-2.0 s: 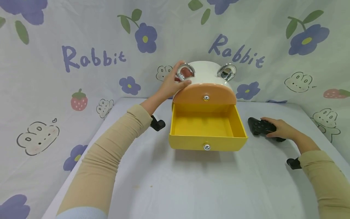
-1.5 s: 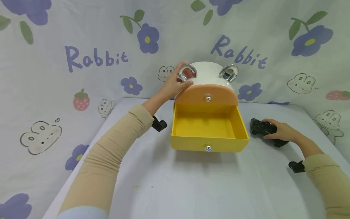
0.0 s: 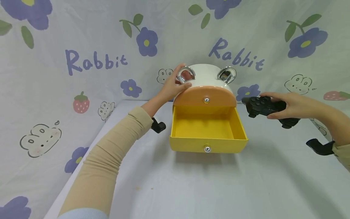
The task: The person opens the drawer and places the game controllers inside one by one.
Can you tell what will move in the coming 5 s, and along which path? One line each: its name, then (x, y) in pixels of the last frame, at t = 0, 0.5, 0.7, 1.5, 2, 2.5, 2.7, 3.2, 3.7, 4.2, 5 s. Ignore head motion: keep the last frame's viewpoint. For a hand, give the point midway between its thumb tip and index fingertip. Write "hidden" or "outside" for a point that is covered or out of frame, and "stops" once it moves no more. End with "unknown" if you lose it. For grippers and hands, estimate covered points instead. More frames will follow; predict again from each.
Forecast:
black game controller: (270, 109) (259, 107) (252, 106) (227, 114) (217, 117) (209, 122) (207, 123) stops
right hand: (260, 106) (249, 105) (241, 105) (214, 113) (205, 117) (198, 123) (196, 124) (194, 126) (194, 126) (194, 125) (199, 120)

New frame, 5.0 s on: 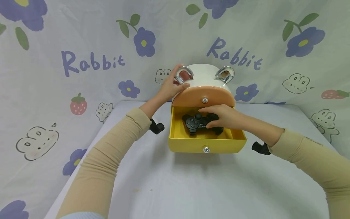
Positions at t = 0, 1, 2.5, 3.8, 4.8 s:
yellow drawer: (206, 132) (206, 132) (207, 131) (203, 118) (202, 114)
right hand: (198, 121) (204, 156) (200, 151) (195, 124) (194, 117)

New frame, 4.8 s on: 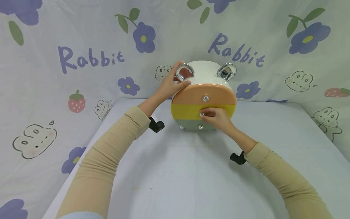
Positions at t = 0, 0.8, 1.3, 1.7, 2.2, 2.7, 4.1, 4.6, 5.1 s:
right hand: (195, 115) (197, 116) (203, 120) (208, 117) (207, 127) (202, 130) (193, 128) stops

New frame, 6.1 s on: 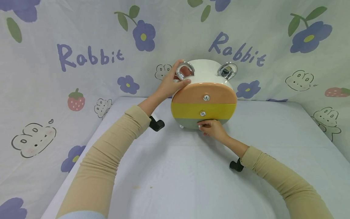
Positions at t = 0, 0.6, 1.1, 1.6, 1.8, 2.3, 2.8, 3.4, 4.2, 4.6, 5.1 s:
left hand: (181, 70) (181, 69) (182, 69) (182, 69) (181, 69) (178, 69) (166, 109) (196, 127) (198, 122) stops
right hand: (193, 127) (193, 129) (202, 106) (215, 69) (214, 68) (213, 70) stops

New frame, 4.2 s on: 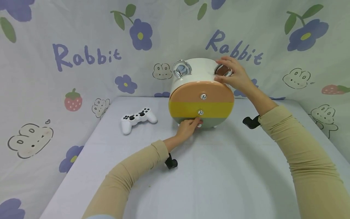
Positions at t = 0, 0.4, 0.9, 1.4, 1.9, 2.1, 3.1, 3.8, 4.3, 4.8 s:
green drawer: (200, 123) (200, 123) (200, 123) (200, 124) (200, 126) (200, 126) (201, 129) (201, 131) stops
left hand: (196, 121) (195, 120) (195, 120) (195, 122) (196, 126) (196, 127) (197, 135) (197, 140) (196, 142) (198, 143)

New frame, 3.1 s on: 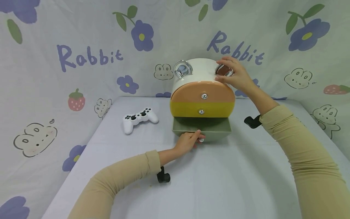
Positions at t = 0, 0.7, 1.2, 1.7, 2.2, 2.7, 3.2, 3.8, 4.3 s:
left hand: (198, 135) (198, 140) (197, 141) (199, 143) (199, 147) (194, 147) (148, 117) (127, 119) (127, 120)

